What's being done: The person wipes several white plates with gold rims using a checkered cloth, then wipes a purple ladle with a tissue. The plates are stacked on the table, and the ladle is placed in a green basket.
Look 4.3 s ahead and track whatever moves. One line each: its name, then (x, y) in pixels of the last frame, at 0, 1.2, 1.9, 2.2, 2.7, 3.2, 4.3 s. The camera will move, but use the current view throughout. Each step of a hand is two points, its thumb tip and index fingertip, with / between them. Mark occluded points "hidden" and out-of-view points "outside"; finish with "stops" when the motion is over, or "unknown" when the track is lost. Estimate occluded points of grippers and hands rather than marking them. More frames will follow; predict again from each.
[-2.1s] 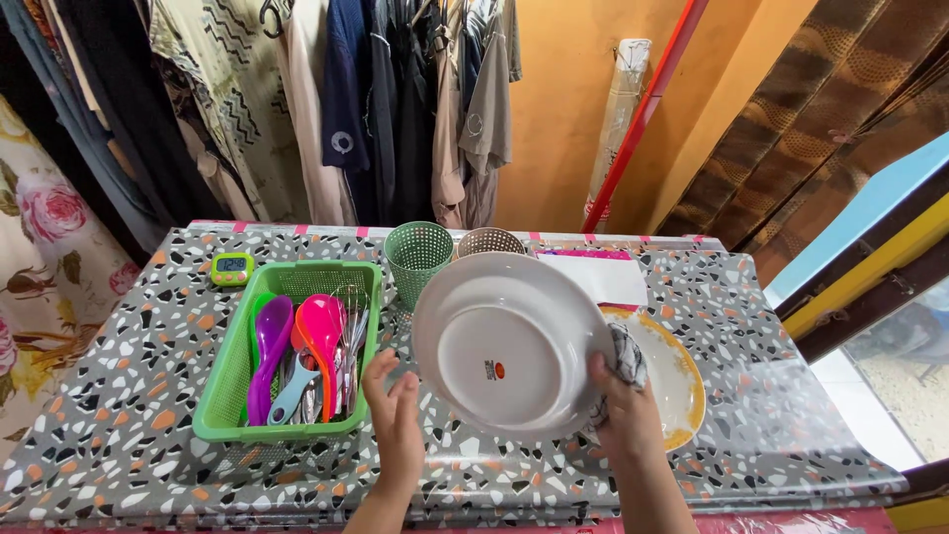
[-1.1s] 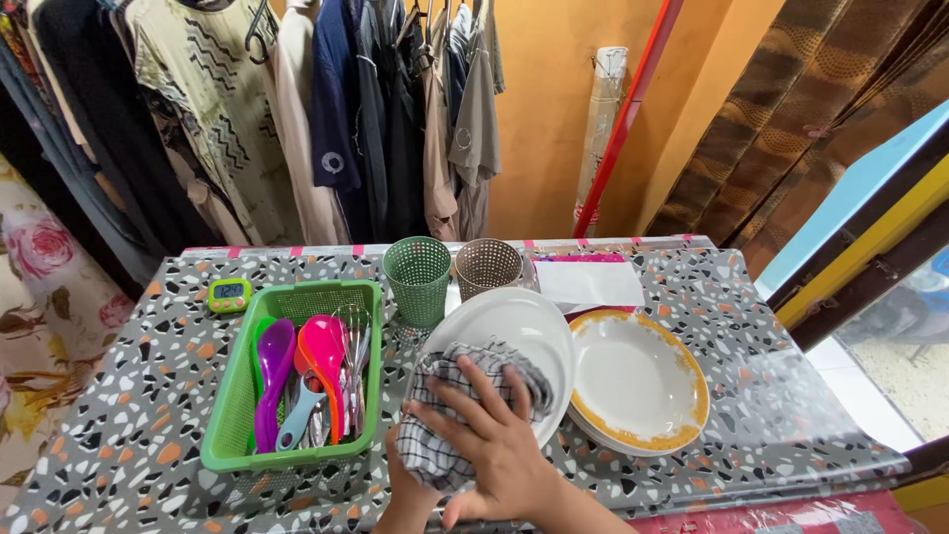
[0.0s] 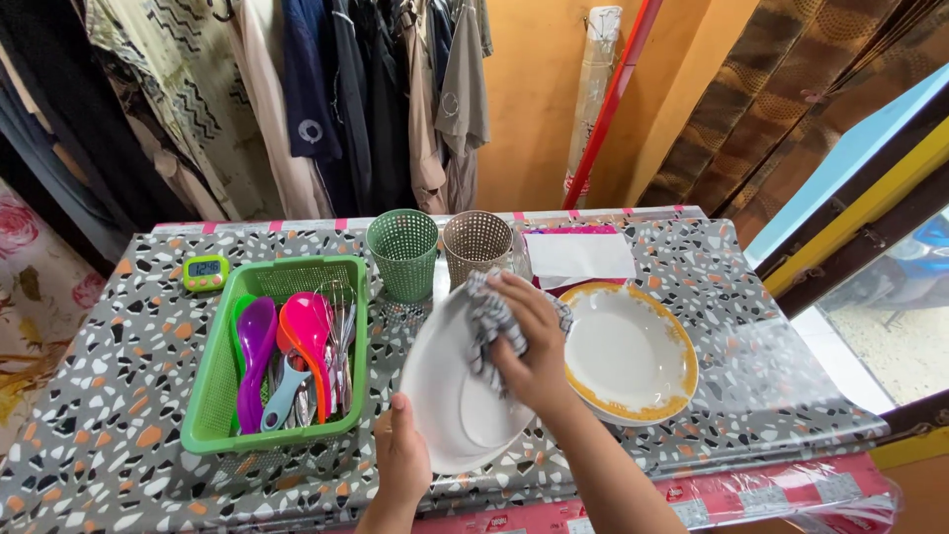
white plate with gold rim: (467, 378) (463, 371) (477, 345) (466, 382) (440, 353) (438, 363) (446, 344)
checkered cloth: (501, 326) (505, 317) (472, 369) (509, 331) (506, 387) (513, 349) (473, 407)
left hand: (396, 400)/(438, 421) (384, 405)/(421, 395) (397, 406)/(431, 392) (386, 408)/(427, 401) (350, 395)/(376, 362) (346, 401)/(376, 370) (356, 405)/(404, 361)
right hand: (497, 343)/(485, 293) (506, 316)/(494, 271) (444, 410)/(420, 354) (508, 329)/(489, 284) (482, 418)/(475, 358) (522, 333)/(520, 294) (456, 448)/(448, 397)

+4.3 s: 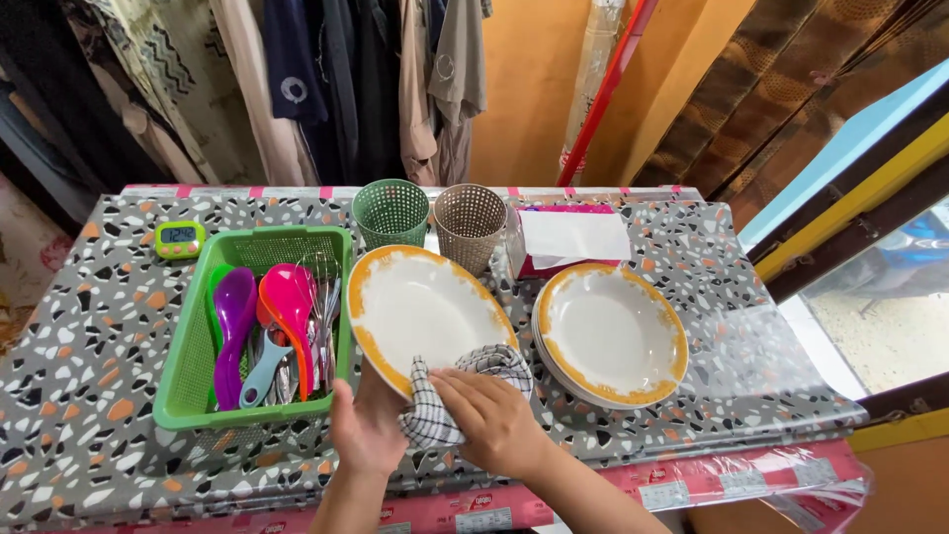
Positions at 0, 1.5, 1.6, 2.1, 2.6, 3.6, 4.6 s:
white plate with gold rim: (433, 322) (491, 356) (506, 357) (619, 330) (627, 322) (619, 319) (616, 326)
checkered cloth: (460, 389) (581, 344) (603, 349) (687, 327) (688, 304) (704, 309) (500, 350)
left hand: (336, 382)/(388, 337) (409, 392)/(429, 357) (424, 383)/(442, 356) (577, 320)/(555, 276) (579, 321)/(541, 304) (575, 317)/(543, 304) (465, 371)/(482, 343)
right hand: (440, 429)/(433, 377) (582, 358)/(590, 310) (606, 359)/(606, 321) (698, 318)/(694, 317) (703, 299)/(703, 299) (708, 304)/(716, 298) (549, 341)/(554, 291)

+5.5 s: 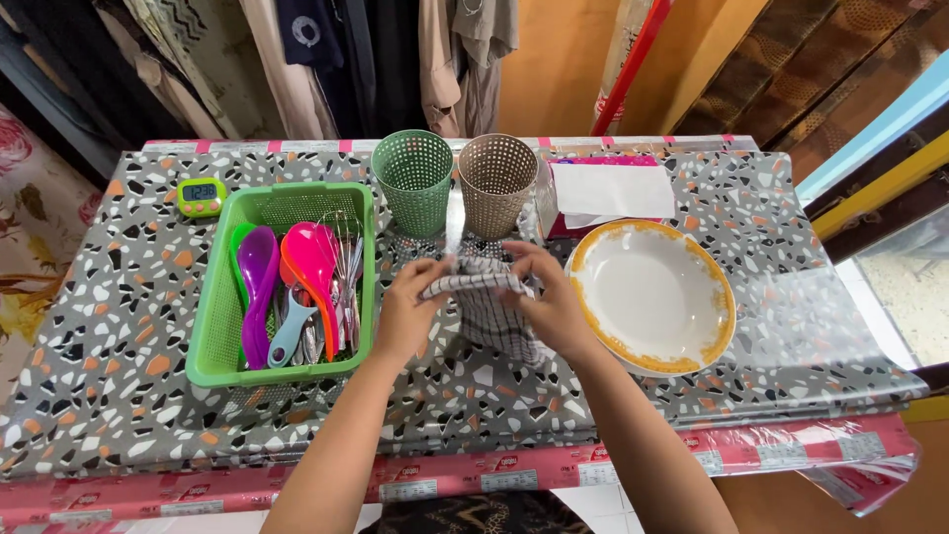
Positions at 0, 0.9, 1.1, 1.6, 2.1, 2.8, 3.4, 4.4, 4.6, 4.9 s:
checkered cloth: (486, 301) (471, 277) (484, 233) (478, 320) (477, 303) (481, 305) (633, 289) (643, 293) stops
left hand: (452, 295)/(452, 265) (430, 227)/(444, 226) (450, 270)/(469, 250) (456, 393)/(468, 339) (447, 300)/(434, 292) (462, 298)/(438, 285) (612, 282)/(625, 258) (573, 203)/(586, 179) (574, 207)/(584, 182) (586, 189)/(589, 183)
right hand: (495, 292)/(513, 286) (480, 304)/(501, 213) (500, 276)/(490, 261) (519, 359)/(502, 344) (501, 300)/(516, 326) (501, 303)/(525, 290) (663, 296)/(662, 262) (668, 207)/(664, 195) (664, 200)/(660, 186) (663, 196)/(665, 179)

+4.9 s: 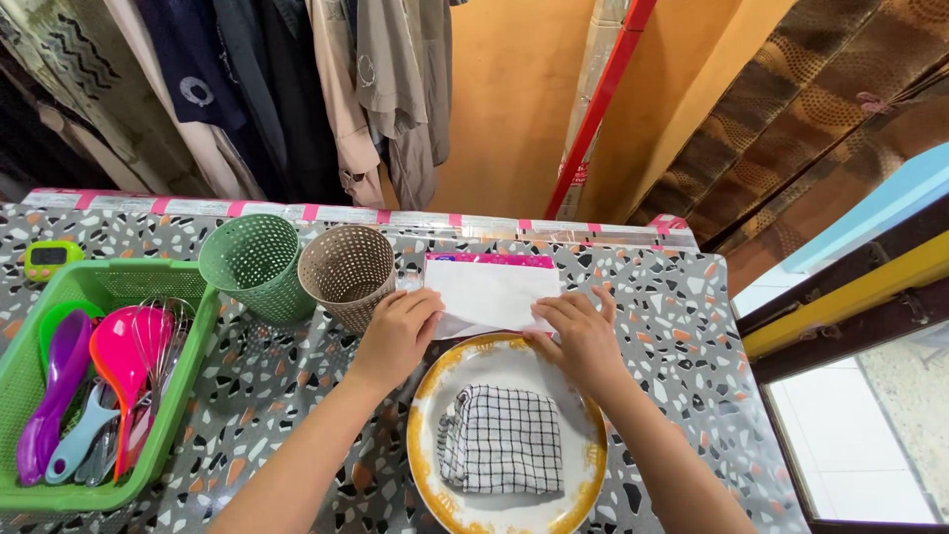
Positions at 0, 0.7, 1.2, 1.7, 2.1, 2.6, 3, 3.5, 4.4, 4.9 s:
white tissue: (491, 295) (487, 313) (364, 405) (154, 489) (109, 503) outside outside outside outside outside
left hand: (438, 317)/(444, 308) (422, 313)/(433, 304) (260, 385)/(277, 372) outside/(3, 421) outside/(44, 466) outside/(42, 525) outside (20, 514)/(94, 532) outside outside
right hand: (530, 332)/(533, 311) (555, 316)/(545, 310) (438, 399)/(431, 392) (227, 492)/(232, 484) (184, 533)/outside outside outside outside outside outside/(108, 527)

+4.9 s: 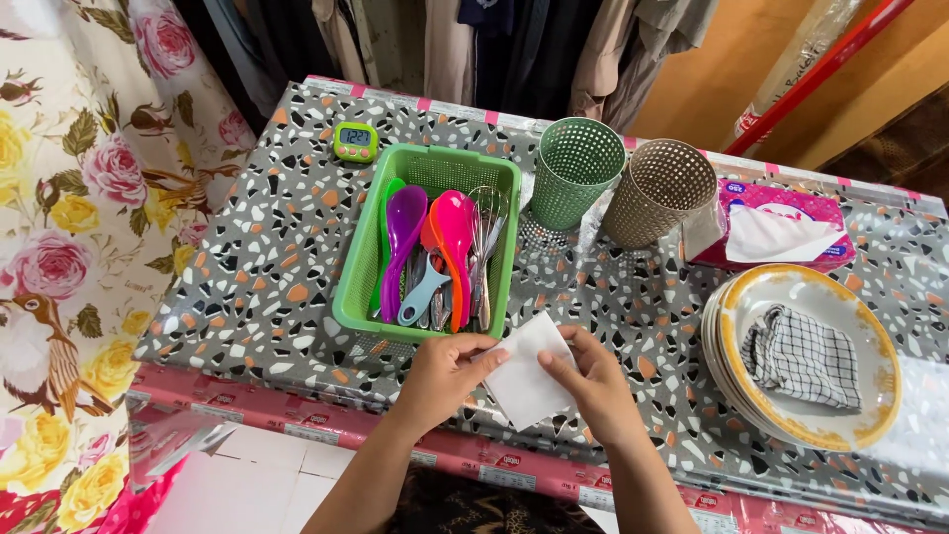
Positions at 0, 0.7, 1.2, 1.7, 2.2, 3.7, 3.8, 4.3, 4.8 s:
white tissue: (529, 371) (546, 364) (583, 352) (611, 348) (622, 356) stops
green perforated cup: (574, 171) (574, 171) (574, 171) (574, 171) (574, 171) (572, 168) (573, 173) (577, 263) (580, 268)
left hand: (504, 362)/(502, 351) (526, 348)/(524, 338) (560, 320)/(556, 313) (589, 366)/(598, 329) (608, 366)/(604, 336) (551, 177)/(554, 167) (553, 183)/(555, 172) (551, 287)/(556, 275) (555, 301)/(566, 259)
right hand: (547, 360)/(543, 340) (571, 336)/(568, 322) (625, 339)/(637, 313) (643, 354)/(642, 322) (658, 368)/(656, 337) (608, 182)/(610, 165) (611, 188)/(614, 174) (627, 291)/(628, 276) (630, 314)/(649, 280)

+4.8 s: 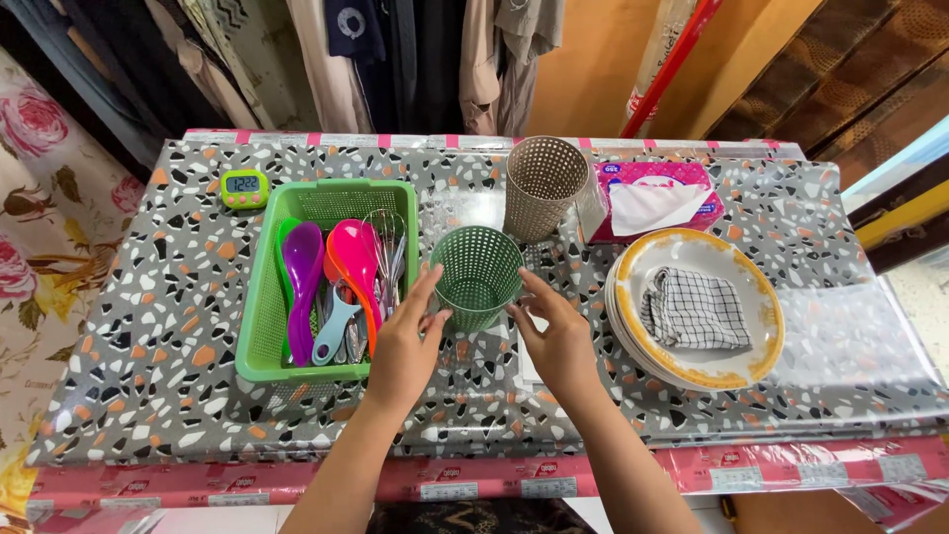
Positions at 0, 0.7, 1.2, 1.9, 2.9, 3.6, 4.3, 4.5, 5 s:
white tissue: (531, 356) (544, 345) (549, 323) (549, 390) (427, 356) (423, 356) (466, 344) (471, 313) (523, 335)
purple ladle: (302, 276) (302, 276) (302, 276) (302, 276) (302, 270) (317, 253) (451, 312) (473, 305) (497, 310)
left hand: (444, 311)/(442, 269) (527, 376)/(531, 357) (566, 353)/(559, 318) (541, 398)/(541, 386) (298, 317)/(295, 307) (294, 295)/(294, 284) (401, 368)/(369, 314) (430, 364)/(428, 328) (471, 366)/(467, 329)
right hand: (515, 308)/(524, 273) (572, 351)/(583, 346) (564, 356)/(577, 325) (556, 397)/(551, 362) (450, 370)/(439, 347) (438, 369)/(431, 348) (463, 345)/(484, 309) (465, 334)/(525, 290) (531, 323)/(543, 277)

